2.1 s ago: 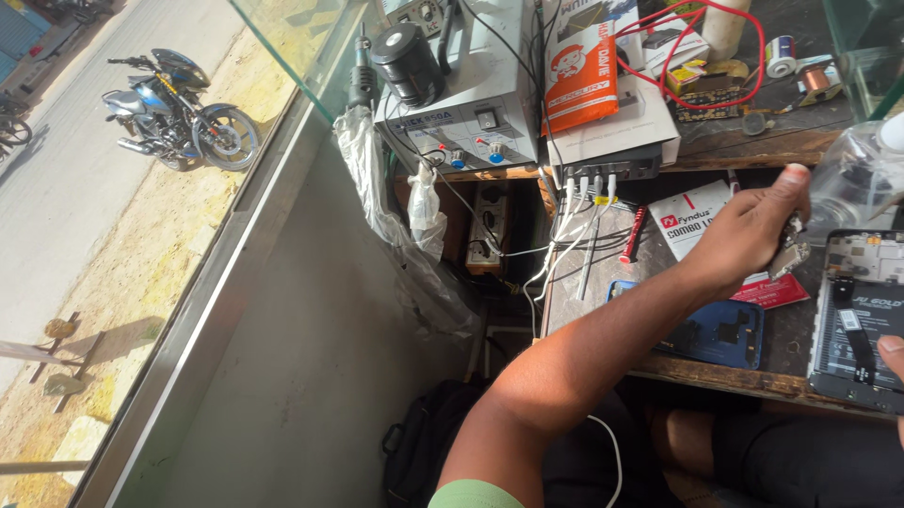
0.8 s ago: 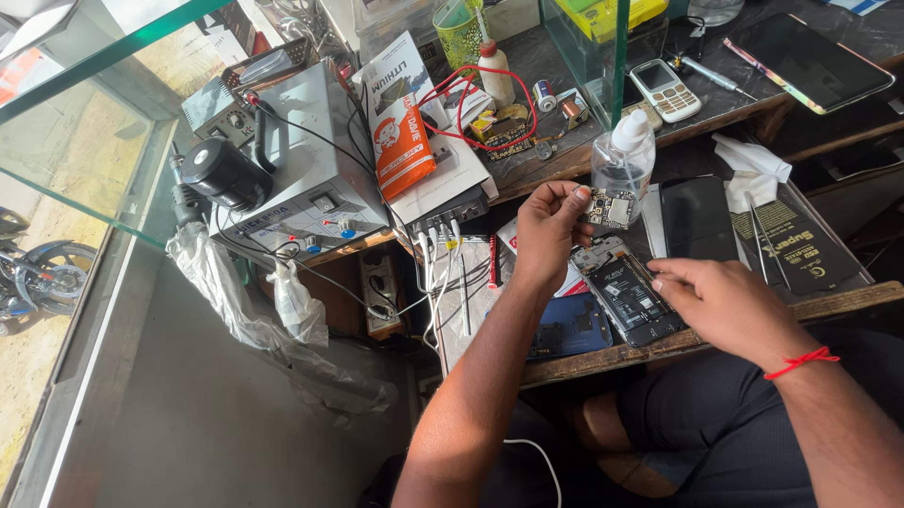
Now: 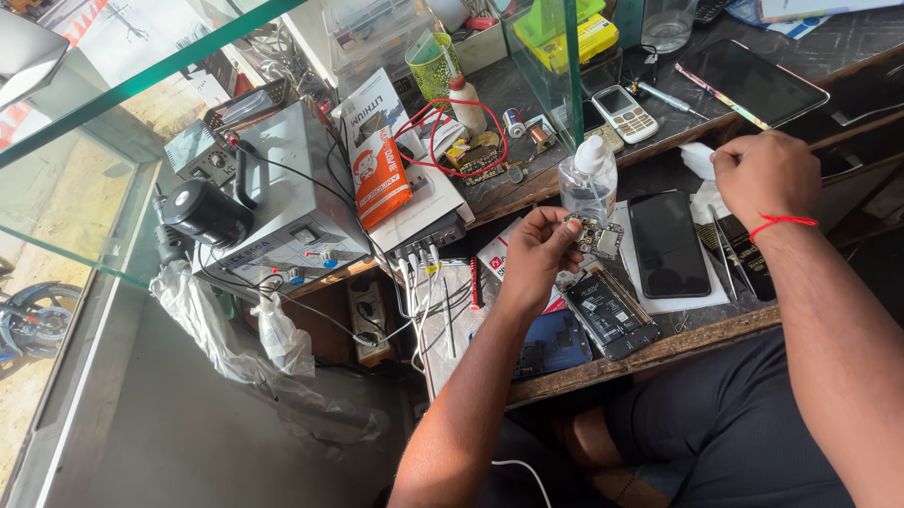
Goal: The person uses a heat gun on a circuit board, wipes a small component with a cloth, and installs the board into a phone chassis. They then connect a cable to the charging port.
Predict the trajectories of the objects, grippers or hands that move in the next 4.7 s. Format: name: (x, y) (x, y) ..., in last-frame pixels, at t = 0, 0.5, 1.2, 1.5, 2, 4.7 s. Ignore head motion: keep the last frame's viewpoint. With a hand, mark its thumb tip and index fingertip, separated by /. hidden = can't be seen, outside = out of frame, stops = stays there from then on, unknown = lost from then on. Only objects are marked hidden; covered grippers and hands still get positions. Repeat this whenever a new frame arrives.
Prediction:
small phone circuit board: (599, 238) (633, 256) (624, 235) (625, 236) (622, 236) hidden
white wiping cloth: (699, 159) (639, 243) (634, 254) (633, 255) (642, 240) hidden
left hand: (574, 222)/(573, 222) (607, 239)/(606, 237) (605, 242)/(596, 241) (605, 242)/(596, 239) (600, 238)/(594, 237) (628, 227)/(624, 222)
right hand: (719, 157)/(722, 159) (669, 236)/(647, 236) (639, 246)/(634, 242) (636, 248)/(633, 245) (645, 235)/(640, 243) (624, 218)/(615, 217)

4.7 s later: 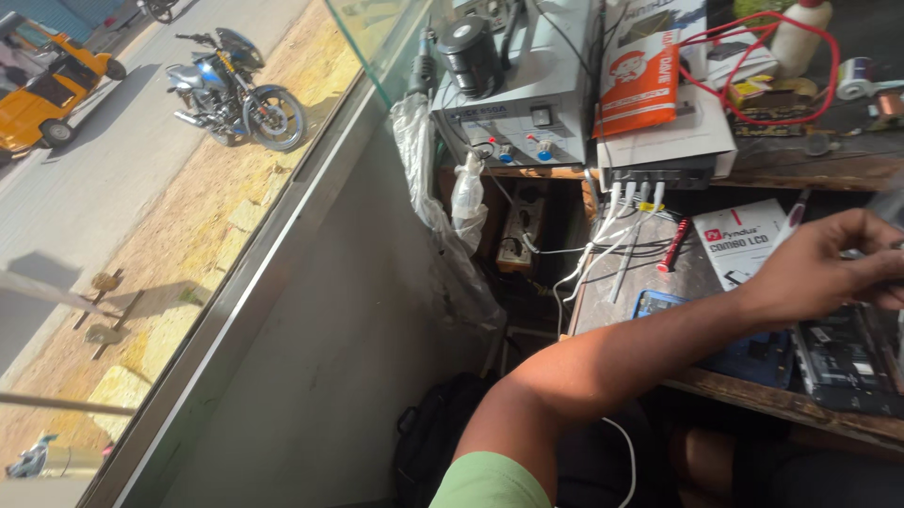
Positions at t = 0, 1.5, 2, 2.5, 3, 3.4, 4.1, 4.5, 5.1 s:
small phone circuit board: hidden outside outside (887, 243) (893, 240) (903, 249) outside (892, 245) (880, 245)
white wiping cloth: hidden (894, 282) (867, 295) (896, 276) outside outside outside outside (883, 273)
left hand: (888, 267)/(882, 259) (857, 259)/(869, 267) (860, 275)/(861, 263) (853, 260)/(846, 254) (862, 264)/(848, 257) (869, 282)/(852, 272) (873, 283)/(851, 272) (859, 279)/(834, 272) (851, 274)/(831, 265)
right hand: (900, 254)/(884, 248) outside (897, 289)/(881, 287) (898, 294)/(894, 276) (902, 290)/outside outside outside/(899, 279) (895, 276)/(887, 273) (895, 285)/(903, 242)

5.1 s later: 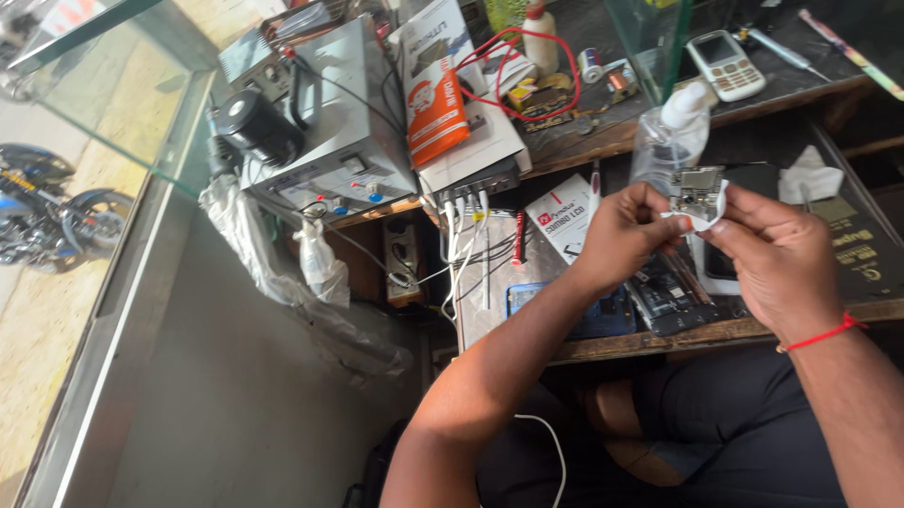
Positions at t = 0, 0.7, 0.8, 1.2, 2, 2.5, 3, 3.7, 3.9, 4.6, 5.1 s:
small phone circuit board: (696, 192) (706, 195) (706, 193) (708, 192) (710, 191) (711, 190) (713, 190) (712, 191) (712, 191) (713, 197) (715, 199)
white wiping cloth: (705, 214) (708, 219) (710, 217) (712, 216) (715, 215) (716, 214) (718, 214) (718, 215) (719, 215) stops
left hand: (685, 221)/(670, 216) (696, 224)/(680, 222) (695, 222)/(681, 220) (696, 219)/(682, 220) (695, 214)/(684, 221) (696, 215)/(685, 221) (698, 215)/(685, 220) (698, 215)/(685, 222) (698, 217)/(684, 222) (699, 226)/(686, 222) (703, 235)/(686, 225)
right hand: (714, 224)/(709, 187) (717, 220)/(715, 196) (716, 222)/(716, 197) (713, 222)/(715, 197) (711, 220)/(713, 201) (709, 223)/(713, 202) (709, 223)/(714, 204) (711, 222)/(713, 204) (712, 220)/(713, 203) (717, 219)/(715, 216) (724, 215)/(720, 213)

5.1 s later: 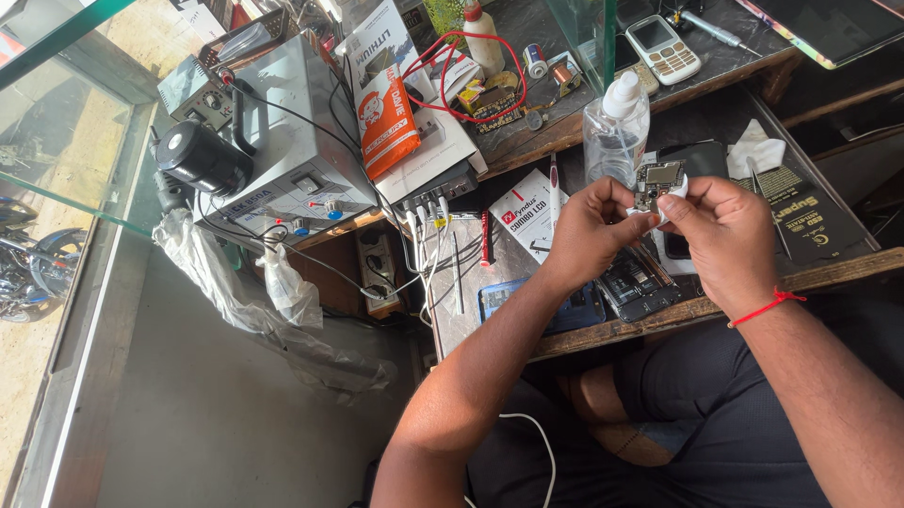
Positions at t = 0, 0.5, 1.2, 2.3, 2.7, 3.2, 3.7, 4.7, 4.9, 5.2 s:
small phone circuit board: (658, 183) (691, 168) (669, 180) (679, 178) (675, 175) (678, 178) (670, 190) (663, 200) (662, 197) (671, 208)
white wiping cloth: (670, 202) (673, 203) (665, 207) (666, 192) (654, 196) (653, 195) (647, 207) (684, 218) (702, 186) (689, 207)
left hand: (653, 219)/(636, 211) (655, 221)/(644, 192) (642, 205)/(634, 193) (640, 199)/(638, 188) (640, 206)/(638, 186) (642, 203)/(639, 186) (642, 205)/(637, 189) (643, 200)/(654, 200) (644, 201)/(653, 195) (662, 215)/(662, 202)
right hand: (668, 198)/(665, 197) (695, 183)/(692, 186) (666, 203)/(670, 196) (660, 201)/(663, 201) (663, 196)/(664, 203) (659, 204)/(662, 205) (653, 214)/(658, 212) (696, 191)/(689, 183) (719, 178)/(711, 169) (686, 202)/(689, 186)

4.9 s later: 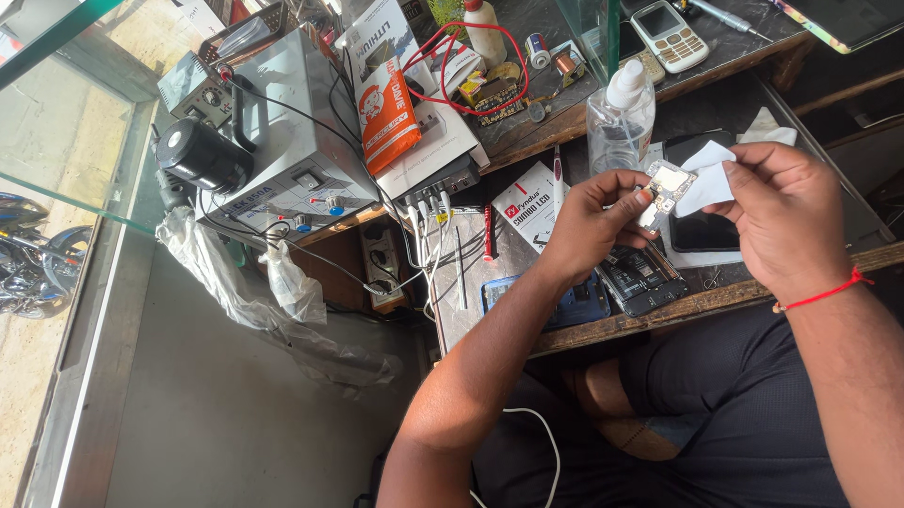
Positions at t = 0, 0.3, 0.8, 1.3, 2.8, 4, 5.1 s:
small phone circuit board: (664, 189) (673, 201) (668, 193) (669, 193) (630, 172) (655, 185) (683, 187)
open black phone chassis: (640, 270) (640, 270) (640, 270) (640, 270) (628, 266) (686, 241) (695, 244)
white wiping cloth: (705, 178) (692, 199) (697, 196) (694, 194) (823, 220) stops
left hand: (646, 193)/(655, 187) (664, 208)/(664, 194) (665, 215)/(664, 185) (662, 215)/(661, 186) (621, 188)/(617, 170) (636, 189)/(629, 175) (650, 195)/(657, 188)
right hand: (722, 169)/(714, 161) (689, 195)/(691, 178) (695, 189)/(697, 166) (696, 190)/(696, 167) (620, 277)/(636, 218) (696, 255)/(696, 223) (733, 224)/(710, 216)

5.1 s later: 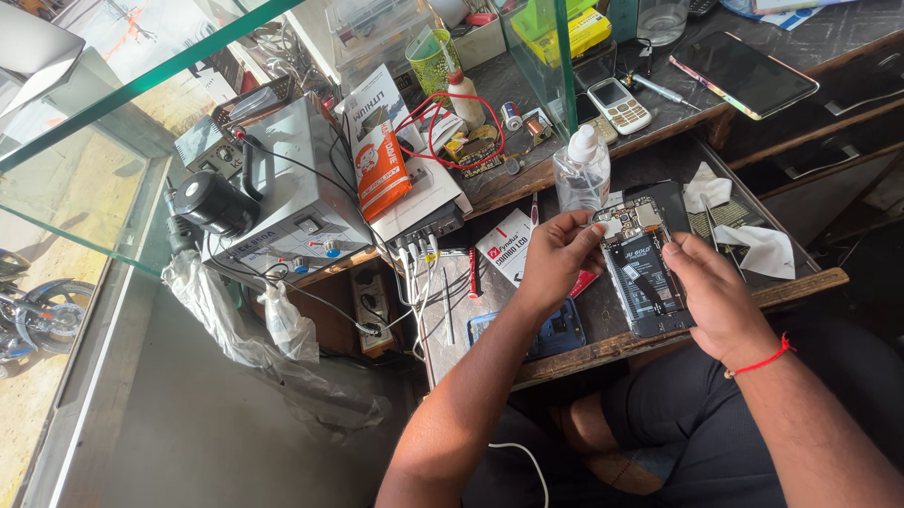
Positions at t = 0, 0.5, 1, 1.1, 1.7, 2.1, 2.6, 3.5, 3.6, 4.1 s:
small phone circuit board: (627, 220) (639, 234) (638, 235) (638, 235) (654, 230) (647, 233) stops
left hand: (600, 227)/(607, 222) (612, 237)/(621, 229) (611, 238)/(622, 233) (612, 239)/(622, 234) (625, 256)/(633, 232) (619, 250)/(627, 242) (617, 247)/(617, 246) stops
right hand: (670, 250)/(652, 244) (677, 237)/(652, 248) (675, 241)/(653, 252) (674, 240)/(653, 252) (682, 235)/(659, 250) (674, 238)/(653, 253) (672, 239)/(647, 249) (664, 254)/(647, 251) stops

